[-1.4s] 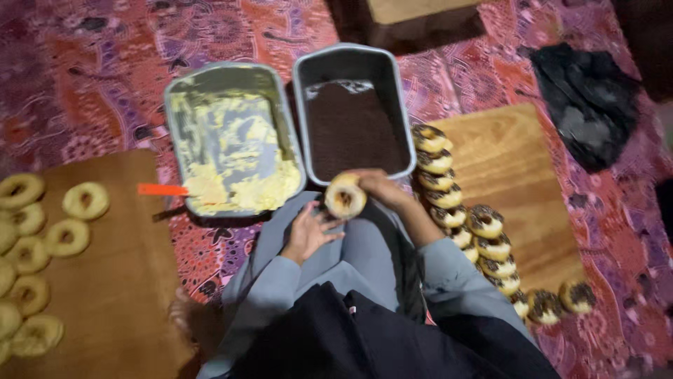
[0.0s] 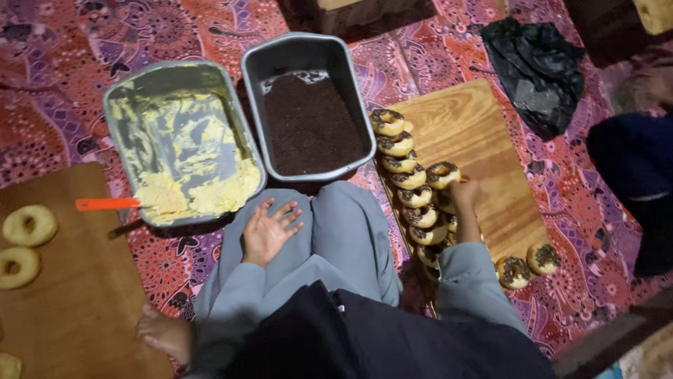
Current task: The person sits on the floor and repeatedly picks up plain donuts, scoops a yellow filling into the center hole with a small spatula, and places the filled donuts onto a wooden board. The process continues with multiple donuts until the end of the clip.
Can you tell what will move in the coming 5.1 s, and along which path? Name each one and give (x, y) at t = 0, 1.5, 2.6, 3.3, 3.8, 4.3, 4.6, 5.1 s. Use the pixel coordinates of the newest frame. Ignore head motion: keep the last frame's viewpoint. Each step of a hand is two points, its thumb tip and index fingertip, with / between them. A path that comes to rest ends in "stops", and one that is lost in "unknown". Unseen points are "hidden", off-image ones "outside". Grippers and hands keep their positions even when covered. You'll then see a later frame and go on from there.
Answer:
ring donut: hidden outside (216, 195) (183, 220) (224, 229) (247, 245) (243, 251) (277, 219)
ring donut: hidden outside (211, 242) (201, 245) (211, 251) (231, 244) (239, 254) (252, 244)
left hand: (256, 207)/(273, 200) outside (177, 250)/(192, 235) (168, 253)/(185, 231) (183, 250)/(198, 234) (212, 248)/(226, 225) (217, 250)/(234, 227) (218, 239)/(244, 223)
right hand: (452, 177)/(459, 171) (282, 161)/(273, 151) (214, 195)/(204, 186) (200, 239)/(187, 229) (233, 254)/(208, 240) (252, 257)/(250, 227) (255, 267)/(251, 243) (273, 246)/(268, 222)

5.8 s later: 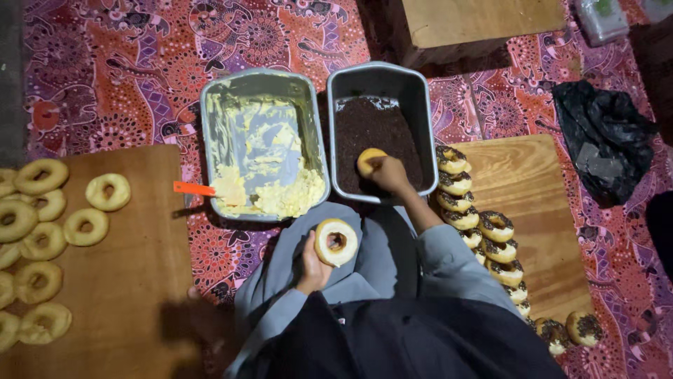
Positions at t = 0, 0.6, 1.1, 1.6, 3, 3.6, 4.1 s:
ring donut: (371, 162) (504, 192) (490, 200) (479, 205) stops
ring donut: (335, 242) (325, 236) (338, 239) (383, 159) (479, 185) (472, 184) (472, 184)
ring donut: (3, 290) (3, 290) (3, 290) (3, 290) (3, 290) (3, 290) outside
left hand: (310, 232)/(332, 226) (300, 226)/(320, 222) (316, 226)/(338, 225) (320, 216)/(334, 215) (177, 289)/(193, 275) (23, 275)/outside (32, 266)/outside
right hand: (369, 173)/(367, 162) (525, 199)/(521, 193) (496, 205)/(501, 205) (394, 161)/(389, 149) (495, 192)/(499, 186) (433, 195)/(445, 183) (435, 199)/(448, 188)

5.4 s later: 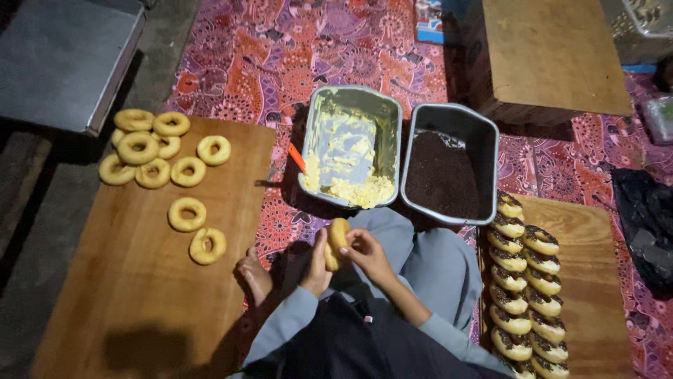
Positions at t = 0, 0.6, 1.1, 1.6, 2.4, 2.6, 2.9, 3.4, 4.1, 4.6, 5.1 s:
ring donut: (340, 238) (324, 204) (346, 185) (350, 196) (374, 219) (441, 178) (438, 196) (552, 228) (537, 226) stops
ring donut: (330, 251) (317, 225) (322, 222) (331, 220) (344, 220) (370, 234) (385, 244) (380, 245) (420, 252) (435, 194) (566, 223)
left hand: (321, 229)/(341, 225) (300, 215)/(315, 209) (301, 215)/(314, 208) (309, 217)/(324, 209) (325, 211)/(344, 203) (347, 223)/(366, 219) (365, 233)/(383, 233) (362, 230)/(381, 230) (409, 226)/(417, 229) (374, 224)/(386, 226) (281, 234)/(304, 234)
right hand: (345, 248)/(347, 232) (338, 218)/(331, 207) (344, 200)/(340, 189) (346, 210)/(346, 192) (390, 243)/(378, 217) (438, 182)/(438, 173) (435, 204)/(436, 198) (575, 231)/(575, 227) (446, 229)/(427, 225) (433, 198)/(432, 190) (585, 230)/(583, 223)

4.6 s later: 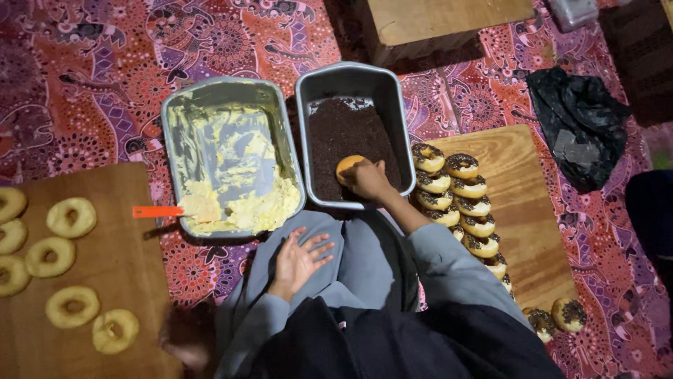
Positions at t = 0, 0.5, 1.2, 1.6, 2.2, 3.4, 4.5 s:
ring donut: (352, 169) (483, 158) (450, 150) stops
ring donut: (115, 331) (115, 331) (115, 331) (75, 238) (170, 251) (219, 209) (238, 236)
ring donut: (73, 306) (73, 306) (73, 306) (60, 290) (167, 259) (225, 248) (245, 245)
left hand: (292, 234)/(307, 229) (192, 284)/(222, 270) (62, 263)/(36, 297) (111, 234)/(83, 259) (179, 245)/(156, 244) (201, 248)/(217, 232) (223, 245)/(237, 229)
right hand: (350, 176)/(348, 166) (500, 161)/(498, 153) (458, 163)/(458, 164) (431, 192)/(434, 186) (292, 242)/(290, 219) (231, 216)/(225, 208) (256, 240)/(251, 216)

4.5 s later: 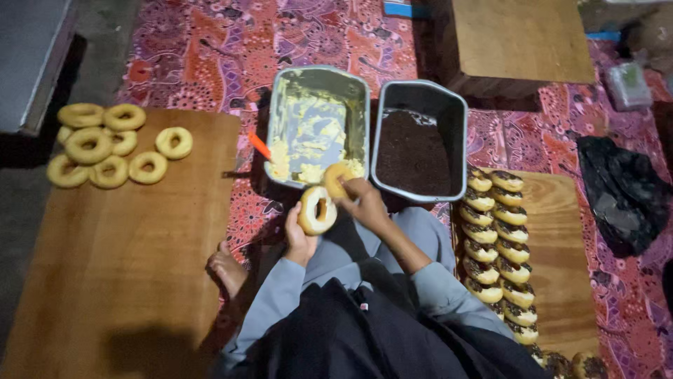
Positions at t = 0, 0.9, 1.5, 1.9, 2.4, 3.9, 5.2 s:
ring donut: (340, 181) (427, 185) (569, 350) (569, 362) (557, 363) stops
ring donut: (318, 210) (361, 228) (354, 223) (369, 234) (424, 174) (564, 345) hidden
ring donut: (175, 142) (175, 142) (175, 142) (175, 142) (175, 142) (175, 142) (250, 178)
ring donut: (147, 167) (147, 167) (147, 167) (147, 167) (147, 167) (147, 167) (246, 196)
left hand: (296, 206)/(309, 198) (343, 215)/(359, 214) (343, 212)/(360, 208) (360, 219)/(380, 219) (346, 213)/(358, 218) (248, 236)/(257, 238) (240, 194)/(232, 180)
right hand: (336, 201)/(338, 179) (442, 183)/(432, 173) (588, 362)/(608, 361) (592, 362)/(596, 360) (433, 176)/(431, 166) (609, 365)/(601, 361) (334, 210)/(339, 189)

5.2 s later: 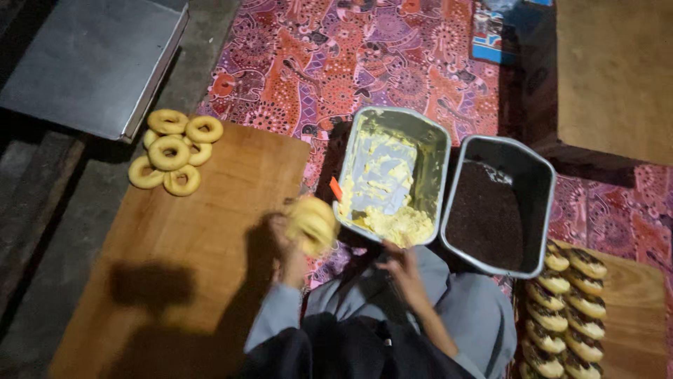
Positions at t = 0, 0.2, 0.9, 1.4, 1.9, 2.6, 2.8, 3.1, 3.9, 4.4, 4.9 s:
ring donut: (314, 216) (380, 244) (344, 252) (361, 235) (382, 254) (404, 251) (410, 268) (494, 228) outside outside outside
ring donut: (308, 234) (339, 257) (332, 251) (344, 253) (345, 252) (366, 258) (388, 250) (411, 276) (420, 279) (461, 314) (503, 228)
left hand: (303, 230)/(297, 215) (330, 252)/(327, 241) (318, 238)/(332, 235) (321, 239)/(333, 234) (324, 237)/(339, 231) (339, 244)/(360, 235) (364, 238)/(385, 236) (384, 260)/(403, 260) (382, 258)/(400, 255) (422, 283)/(441, 294) (398, 260)/(411, 263)
right hand: (394, 264)/(402, 240) (373, 253)/(376, 237) (355, 257)/(350, 242) (362, 244)/(360, 231) (371, 272)/(366, 253) (387, 263)/(390, 242) (407, 288)/(404, 258) (478, 229)/(479, 216) outside outside (483, 232)/(486, 221)

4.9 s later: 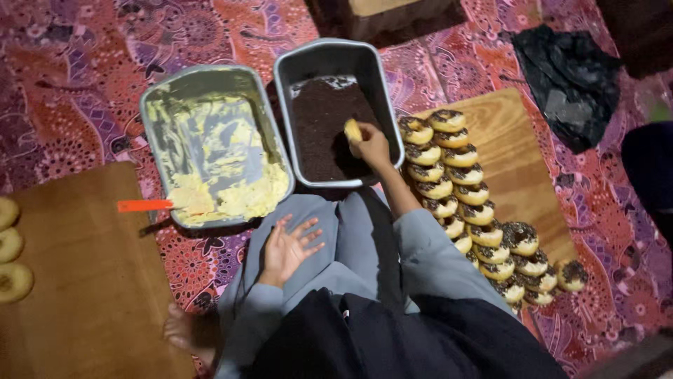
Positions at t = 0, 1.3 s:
ring donut: (354, 136) (520, 217)
left hand: (279, 221)/(294, 215) (224, 264)/(241, 255)
right hand: (349, 146)/(348, 133) (547, 217)/(548, 225)

